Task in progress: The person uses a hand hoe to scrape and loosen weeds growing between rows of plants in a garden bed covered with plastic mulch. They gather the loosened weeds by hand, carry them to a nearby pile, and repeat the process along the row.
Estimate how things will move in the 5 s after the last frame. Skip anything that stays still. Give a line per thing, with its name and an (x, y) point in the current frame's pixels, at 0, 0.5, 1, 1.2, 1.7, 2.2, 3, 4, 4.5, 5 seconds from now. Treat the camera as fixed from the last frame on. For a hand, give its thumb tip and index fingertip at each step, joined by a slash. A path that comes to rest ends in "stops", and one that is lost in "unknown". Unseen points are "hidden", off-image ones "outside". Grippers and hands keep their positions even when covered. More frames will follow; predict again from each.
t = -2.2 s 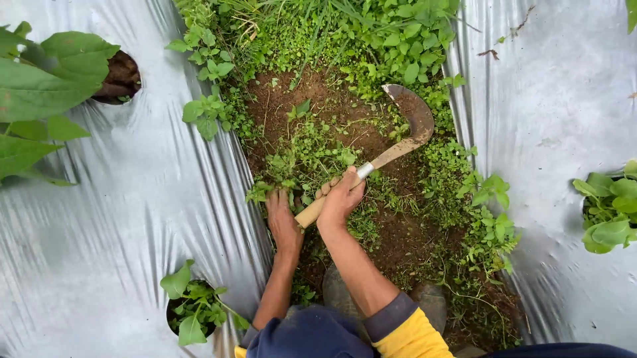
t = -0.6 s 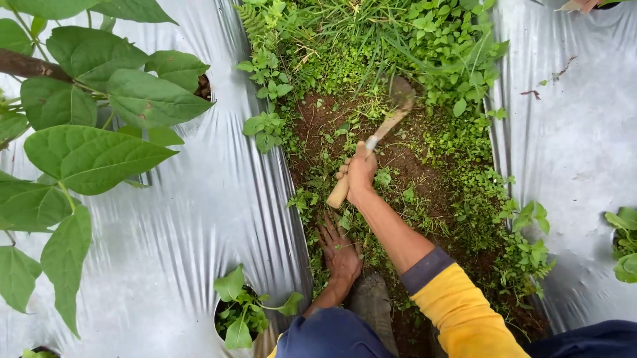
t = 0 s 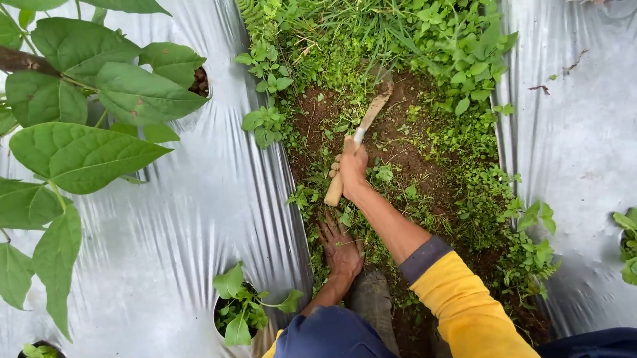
curved hand hoe with wooden handle: (361, 130) (365, 124) (390, 121) (386, 154) (412, 155) (383, 176) (431, 199) (427, 207) (428, 205) (429, 189)
bunch of loosened weeds: (356, 211) (356, 211) (356, 211) (356, 211) (356, 211) (356, 211) (356, 211) (388, 215) (394, 215) (397, 222)
left hand: (359, 234)/(337, 214) (360, 237)/(338, 217) (360, 236)/(338, 214) (361, 240)/(338, 213) (365, 247)/(339, 212) (368, 242)/(339, 213) (361, 179)/(343, 154) (382, 228)/(362, 211) stops
right hand: (350, 142)/(344, 146) (355, 136)/(352, 142) (380, 131)/(375, 142) (379, 166)/(377, 177) (396, 164)/(387, 170) (381, 188)/(386, 200) (432, 217)/(428, 225) (433, 236)/(435, 223) (432, 234)/(436, 221) (430, 216)/(435, 209)

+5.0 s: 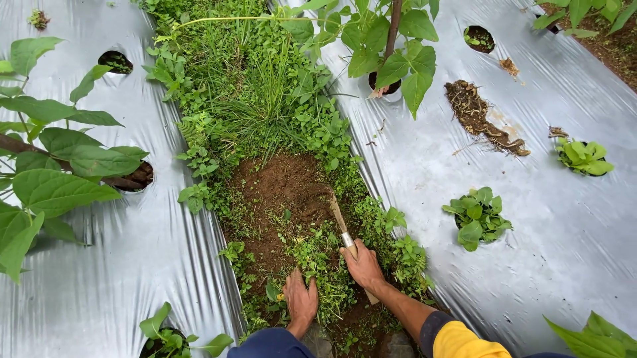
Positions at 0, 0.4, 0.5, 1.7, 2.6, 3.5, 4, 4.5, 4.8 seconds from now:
curved hand hoe with wooden handle: (344, 235) (338, 225) stops
bunch of loosened weeds: (323, 266) (310, 272) (310, 272) (319, 279) (308, 271) (355, 200) hidden hidden hidden
left hand: (313, 278)/(295, 267) (298, 239)/(271, 212) (295, 226)/(277, 200) (314, 272)/(299, 261) (300, 271)/(281, 271) (349, 201)/(296, 192) unknown
right hand: (343, 251)/(348, 247) (330, 260)/(338, 241) (323, 283)/(333, 258) (336, 277)/(351, 279) (322, 257)/(333, 258) (389, 201)/(393, 230) unknown

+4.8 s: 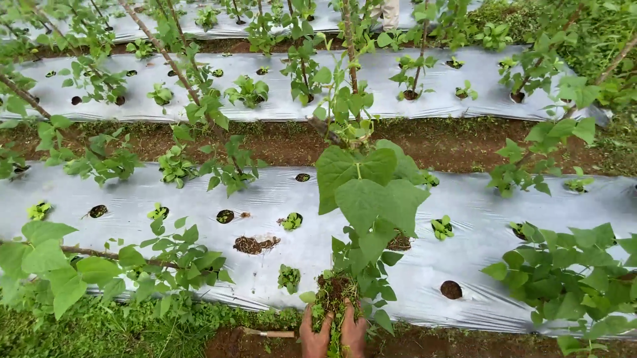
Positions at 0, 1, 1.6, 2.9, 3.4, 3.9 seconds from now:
bunch of loosened weeds: (334, 300) (442, 301) (442, 276) (541, 308) (525, 298) (536, 299)
left hand: (331, 312)/(309, 303) (440, 312)/(412, 292) (434, 289)/(406, 270) (534, 327)/(487, 302) (517, 317)/(471, 295) (535, 318)/(482, 294)
right hand: (351, 303)/(360, 318) (461, 322)/(450, 333) (462, 286)/(475, 288) (575, 327)/(584, 327) (558, 309)/(561, 308) (571, 317)/(569, 312)

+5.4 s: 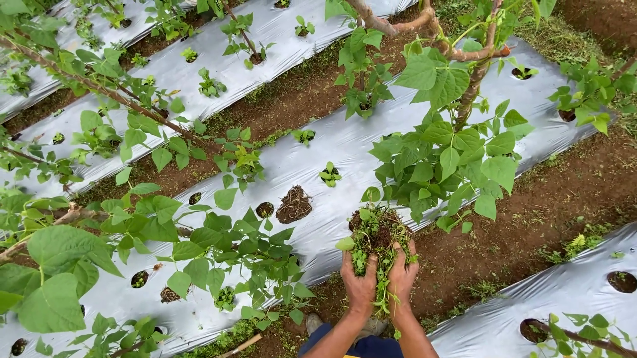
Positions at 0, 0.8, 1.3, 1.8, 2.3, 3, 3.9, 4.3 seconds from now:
bunch of loosened weeds: (378, 239) (529, 269) outside outside outside outside hidden hidden
left hand: (374, 259)/(345, 247) (509, 284)/(477, 251) (619, 192)/(577, 171) outside outside outside outside outside
right hand: (402, 252)/(413, 240) (554, 301)/(567, 304) outside outside outside outside outside outside

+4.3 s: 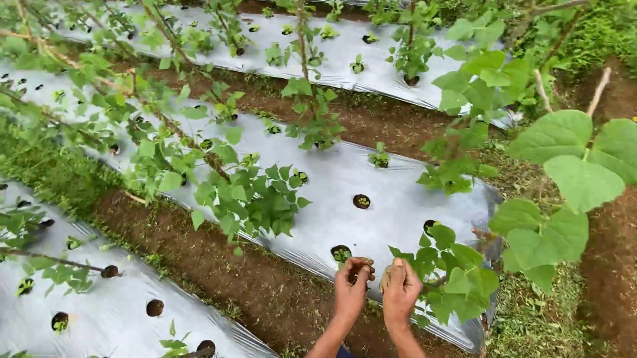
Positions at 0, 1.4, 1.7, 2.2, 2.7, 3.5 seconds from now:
left hand: (366, 268)/(368, 264) (104, 228)/(108, 229) (59, 214)/(62, 216) (20, 193)/(19, 193) outside (20, 160)/(21, 163)
right hand: (395, 263)/(388, 280) (114, 209)/(119, 213) (68, 199)/(74, 203) (29, 176)/(29, 181) outside (49, 157)/(49, 160)

